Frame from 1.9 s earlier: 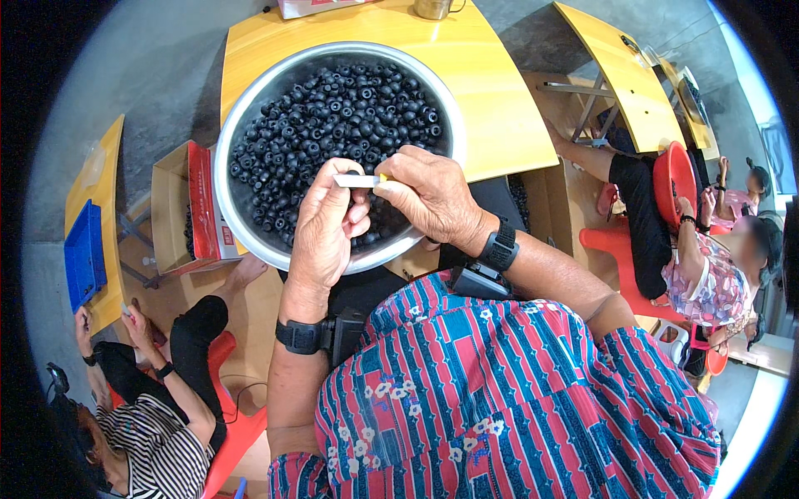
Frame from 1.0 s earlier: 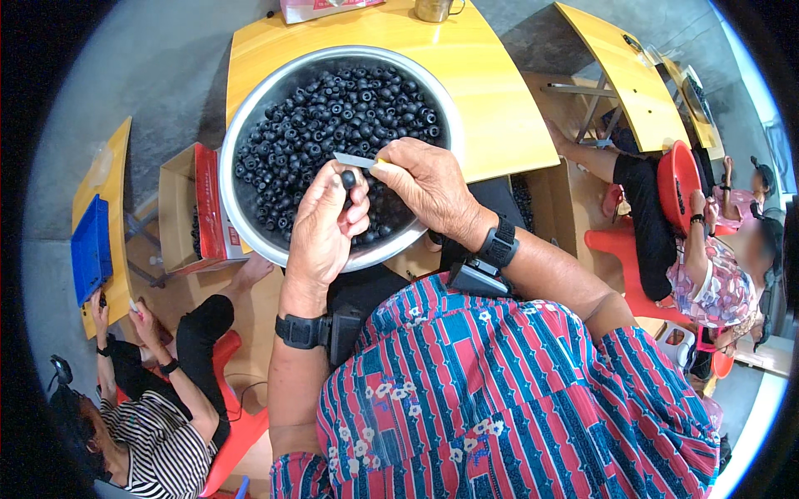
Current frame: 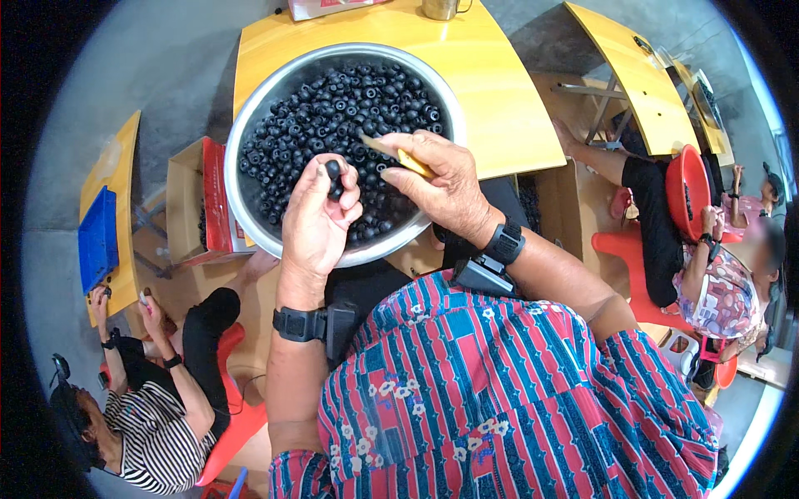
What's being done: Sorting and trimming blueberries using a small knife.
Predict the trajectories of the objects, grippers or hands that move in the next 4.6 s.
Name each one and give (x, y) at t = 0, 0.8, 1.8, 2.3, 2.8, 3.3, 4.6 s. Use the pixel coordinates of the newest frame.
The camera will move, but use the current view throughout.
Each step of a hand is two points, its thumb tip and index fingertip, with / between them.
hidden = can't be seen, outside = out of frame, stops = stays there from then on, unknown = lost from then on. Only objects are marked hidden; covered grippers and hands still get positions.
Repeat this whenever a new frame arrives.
small yellow-handled knife: (398, 155) (372, 185) (398, 155) (392, 180) (394, 183) (378, 185) (389, 165)
single blueberry: (332, 168) (349, 176) (357, 175) (366, 172) (369, 170) (346, 173) (349, 172)
left hand: (320, 166)/(341, 165) (334, 173)/(354, 176) (341, 171)/(361, 174) (356, 177)/(364, 169) (359, 173)/(365, 174) (329, 161)/(349, 180) (333, 159)/(357, 177)
right hand: (386, 180)/(379, 147) (374, 196)/(381, 183) (381, 176)/(384, 156) (382, 187)/(372, 162) (388, 183)/(382, 166) (375, 202)/(385, 184) (380, 183)/(389, 174)

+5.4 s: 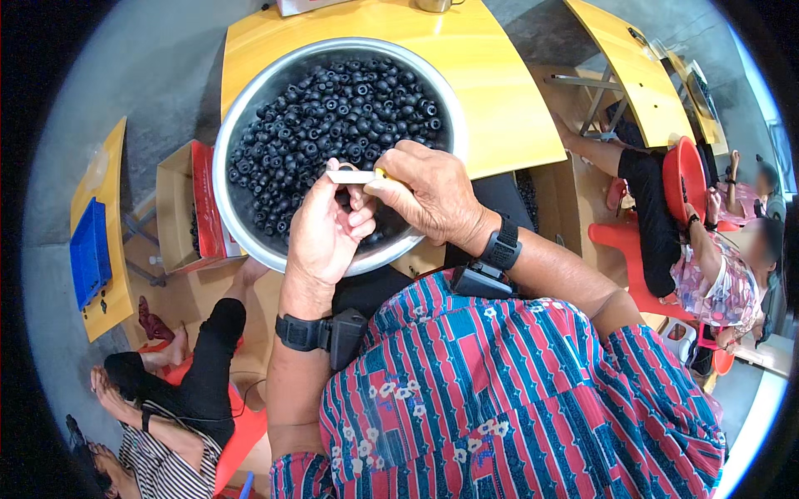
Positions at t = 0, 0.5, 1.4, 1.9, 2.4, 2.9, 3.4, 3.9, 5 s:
small yellow-handled knife: (370, 177) (370, 182) (377, 152) (376, 183) (385, 174) (417, 137) (404, 139) (383, 174) (369, 182)
single blueberry: (346, 170) (344, 173) (337, 172) (348, 167) (332, 161) hidden hidden hidden hidden
left hand: (323, 162)/(349, 181) (325, 161)/(349, 182) (323, 160)/(343, 192) (328, 156)/(353, 169) (312, 158)/(339, 162) (329, 190)/(339, 185) (341, 212)/(337, 197) (357, 182)/(360, 181) (333, 184)/(343, 176)
right hand: (369, 191)/(391, 181) (368, 194)/(392, 185) (375, 163)/(396, 161) (370, 197)/(354, 152) (383, 186)/(370, 153) (397, 149)/(393, 125) (388, 159)/(385, 134) (371, 199)/(360, 169) (372, 191)/(376, 182)

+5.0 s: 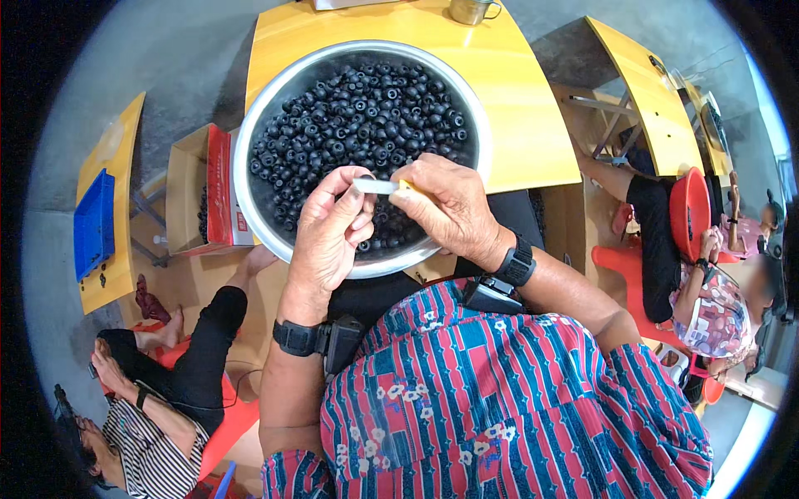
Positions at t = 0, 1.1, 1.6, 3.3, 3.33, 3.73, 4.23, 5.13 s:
small yellow-handled knife: (393, 187) (390, 189) (422, 191) (501, 112) (496, 109) (491, 110) hidden hidden
metal bowl of blueberries: (362, 158) (362, 158) (362, 158) (362, 158) (362, 158) (337, 143) (359, 108) (395, 74)
black strap device with cable: (501, 284) (501, 286) (517, 296) (545, 235) (542, 228) (537, 210) (531, 228) (517, 217)
left hand: (356, 185)/(367, 178) (359, 190)/(368, 180) (385, 194)/(394, 186) (350, 191)/(368, 179) (329, 196)/(341, 176) (262, 206)/(223, 180) (273, 158)/(250, 124) (523, 232)/(519, 213)
right hand: (396, 197)/(399, 188) (392, 199)/(400, 192) (407, 211)/(397, 173) (504, 124)/(506, 109) (502, 121)/(504, 106) (493, 125)/(494, 96) (463, 116)/(464, 81) (476, 104)/(473, 98)

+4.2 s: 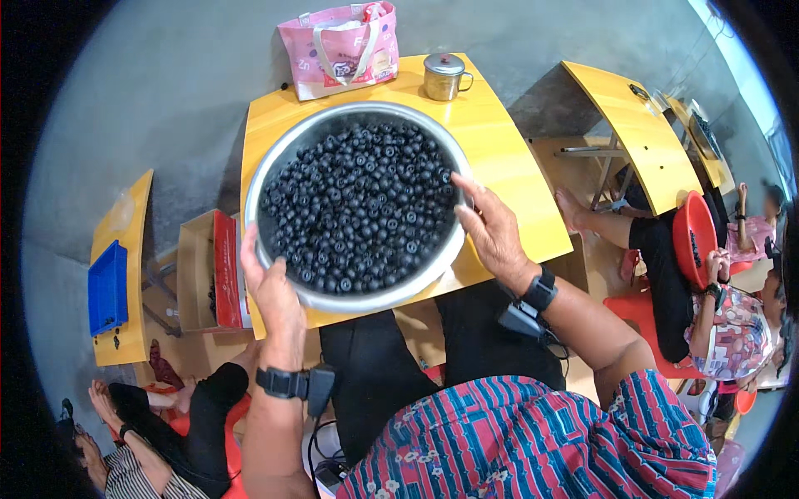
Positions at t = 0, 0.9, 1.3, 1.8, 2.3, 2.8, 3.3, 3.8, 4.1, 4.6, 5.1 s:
metal bowl of blueberries: (358, 206) (404, 176) stops
black strap device with cable: (527, 311) (512, 296) (543, 309) (549, 333) (530, 330) (531, 342) (540, 360) (544, 373) (491, 301) (564, 306) (620, 322)
left hand: (281, 260)/(253, 224) (520, 317)/(516, 301) (538, 326)/(542, 303) (551, 339)/(554, 328) (542, 337)/(527, 331) (538, 353)/(529, 346) (545, 374)/(533, 361) (535, 384)/(538, 368) (491, 283)/(496, 270) (539, 289)/(539, 276) (464, 286)/(468, 279)
right hand: (458, 210)/(457, 175) (469, 200)/(466, 193) (493, 200)/(492, 194) (497, 234)/(492, 230) (509, 250)/(502, 240) (513, 291)/(505, 282) (524, 351)/(522, 299) (535, 396)/(542, 320) (572, 384)/(569, 337) (592, 330)/(585, 316) (630, 332)/(628, 328)

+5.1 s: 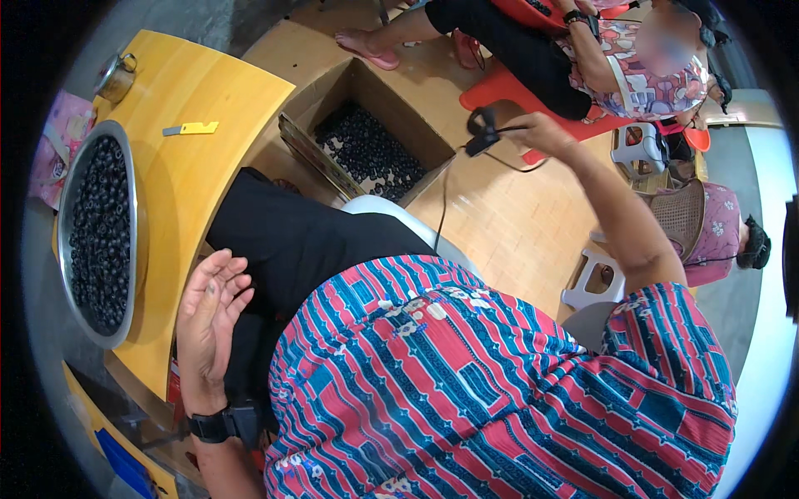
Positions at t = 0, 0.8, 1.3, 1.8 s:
black strap device with cable: (482, 131) (496, 201) (526, 220) (531, 198)
left hand: (209, 278)/(223, 254) (219, 306)/(230, 287) (252, 349)/(263, 330) (254, 355)/(259, 334)
right hand: (501, 136)/(497, 132) (498, 192)/(490, 193) (531, 210)/(526, 222) (543, 188)/(549, 191)

